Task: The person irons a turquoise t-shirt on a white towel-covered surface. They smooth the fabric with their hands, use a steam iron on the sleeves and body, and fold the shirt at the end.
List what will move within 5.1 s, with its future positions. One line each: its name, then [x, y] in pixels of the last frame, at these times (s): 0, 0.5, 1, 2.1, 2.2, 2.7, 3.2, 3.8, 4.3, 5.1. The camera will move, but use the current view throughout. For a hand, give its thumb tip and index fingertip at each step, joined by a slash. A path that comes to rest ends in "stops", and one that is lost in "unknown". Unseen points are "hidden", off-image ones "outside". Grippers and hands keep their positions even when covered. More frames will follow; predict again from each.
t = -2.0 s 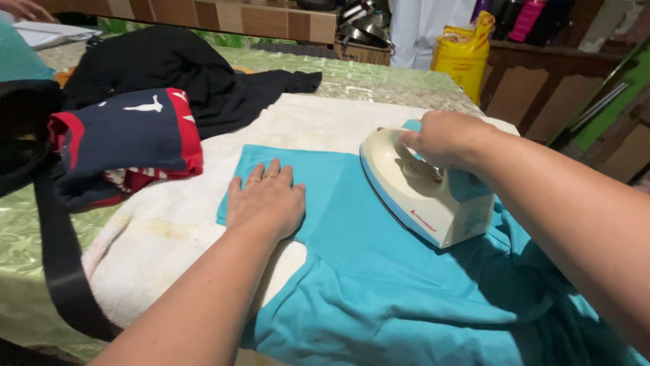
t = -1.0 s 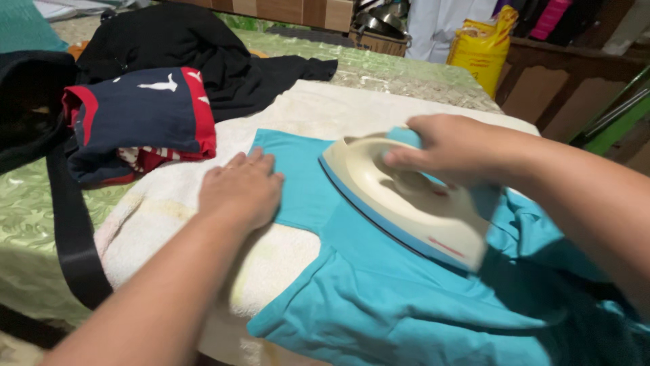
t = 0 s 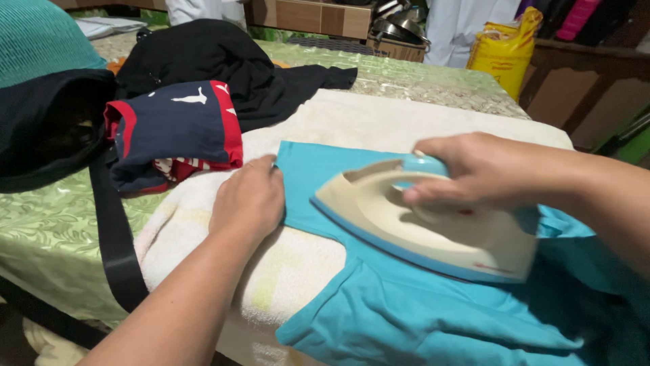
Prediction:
cream and blue steam iron: [432, 224] [371, 210] [524, 249] [475, 211] [465, 200] [502, 244] [426, 222] [535, 237] [494, 175] [634, 163]
left hand: [275, 171]/[270, 159] [245, 134]/[255, 136] [376, 174]/[371, 160] [375, 189]/[372, 172] [373, 190]/[370, 174] [309, 144]/[308, 143] [307, 118]/[308, 121] [405, 194]/[392, 173] [400, 197]/[389, 175] [397, 196]/[387, 172]
right hand: [397, 198]/[411, 180] [323, 184]/[346, 159] [484, 192]/[513, 193] [443, 156]/[470, 166] [437, 146]/[457, 153] [445, 222]/[442, 182] [358, 191]/[381, 168] [505, 173]/[528, 170] [475, 125]/[475, 141] [558, 200]/[552, 177]

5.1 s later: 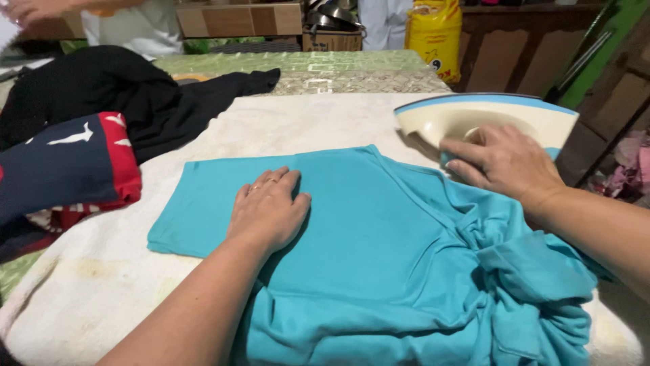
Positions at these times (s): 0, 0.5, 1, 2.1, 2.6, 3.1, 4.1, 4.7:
turquoise t-shirt: [381, 259] [390, 266] [400, 273] [395, 272] [415, 294] [411, 293] [413, 288] [421, 288]
left hand: [302, 197]/[292, 173] [302, 196]/[290, 173] [425, 215]/[425, 164] [415, 195]/[413, 190] [528, 211]/[496, 172] [481, 209]/[491, 191] [463, 169]/[467, 162] [467, 153]/[478, 164]
right hand: [447, 169]/[441, 147] [518, 268]/[492, 251] [450, 184]/[428, 191] [521, 252]/[520, 254] [532, 228]/[523, 231] [573, 289]/[560, 243] [569, 289]/[595, 241] [578, 346]/[638, 257]

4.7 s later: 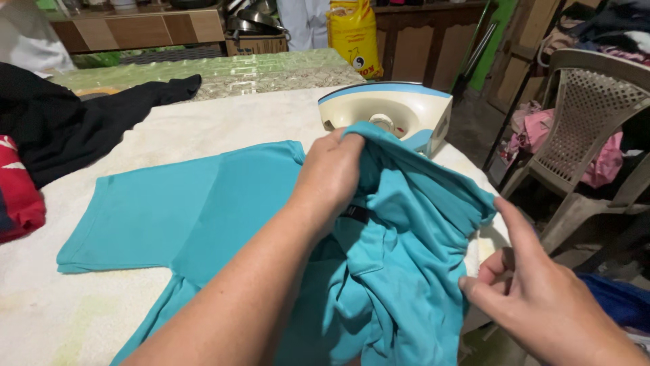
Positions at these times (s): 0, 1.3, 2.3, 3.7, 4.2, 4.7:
turquoise t-shirt: [330, 259] [294, 256] [297, 217] [250, 201] [241, 202] [258, 203]
left hand: [357, 134]/[373, 144] [304, 161]/[308, 150] [268, 179]/[250, 167] [213, 216]/[192, 176] [178, 238]/[158, 228] [144, 236]/[101, 230]
right hand: [465, 288]/[506, 208] [483, 196]/[491, 186] [358, 123]/[352, 102] [345, 202]/[370, 165] [368, 189]/[376, 192] [417, 213]/[421, 194]

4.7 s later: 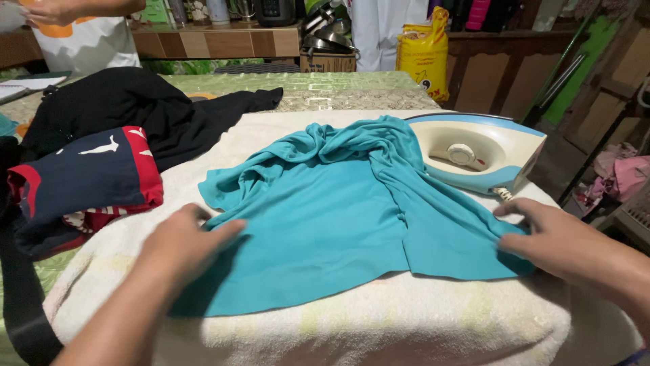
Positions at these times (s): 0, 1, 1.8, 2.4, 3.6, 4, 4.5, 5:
turquoise t-shirt: [340, 213] [343, 213] [335, 229] [337, 227] [335, 237] [331, 249] [331, 249] [318, 246]
left hand: [241, 231]/[203, 220] [224, 235]/[231, 200] [241, 206]/[224, 188] [272, 198]/[256, 186] [274, 250]/[269, 259] [366, 205]/[364, 194] [370, 204]/[357, 175] [333, 183]/[315, 176]
right hand: [500, 245]/[502, 225] [475, 239]/[483, 238] [404, 193]/[400, 179] [420, 201]/[416, 164] [470, 232]/[482, 214] [415, 186]/[411, 174] [435, 182]/[422, 168] [402, 201]/[398, 177]

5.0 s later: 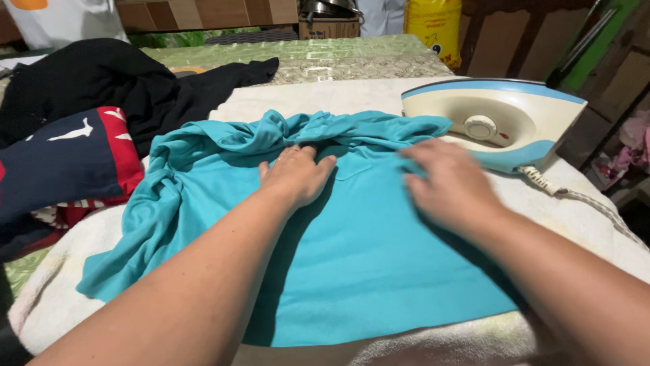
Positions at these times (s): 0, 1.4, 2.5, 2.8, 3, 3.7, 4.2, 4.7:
cream and blue steam iron: [493, 122] [493, 122] [521, 133] [567, 225] [518, 234] [503, 266] [415, 212] [421, 236]
turquoise t-shirt: [315, 229] [300, 249] stops
left hand: [330, 159]/[311, 152] [422, 243]/[388, 186] [468, 209]/[445, 176] [377, 191]/[370, 170] [332, 188]/[327, 166] [313, 188]/[310, 170] [289, 187]/[298, 160] [280, 176]/[289, 154]
right hand: [407, 178]/[403, 151] [472, 234]/[475, 196] [499, 89]/[513, 83] [527, 164]/[529, 170] [468, 180]/[480, 184] [438, 207]/[474, 203] [372, 178]/[402, 148] [377, 203]/[411, 175]

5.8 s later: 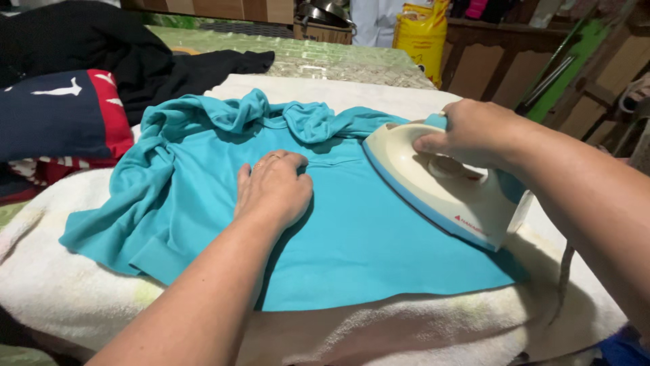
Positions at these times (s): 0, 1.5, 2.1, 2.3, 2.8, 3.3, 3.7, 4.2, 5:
cream and blue steam iron: [447, 183] [422, 197] [422, 197] [422, 197] [421, 195] [422, 197] [422, 198] [422, 198] [432, 251]
left hand: [299, 177]/[303, 163] [295, 178]/[300, 164] [294, 178]/[301, 164] [295, 178]/[302, 165] [295, 178]/[302, 166] [295, 179]/[302, 166] [295, 179]/[302, 166] [294, 179]/[301, 166] [260, 148]/[267, 137]
right hand: [417, 149]/[445, 135] [389, 163]/[417, 138] [389, 163]/[417, 132] [388, 163]/[418, 132] [388, 163]/[417, 137] [389, 166]/[417, 139] [392, 169]/[417, 149] [391, 171]/[417, 149] [392, 227]/[419, 207]

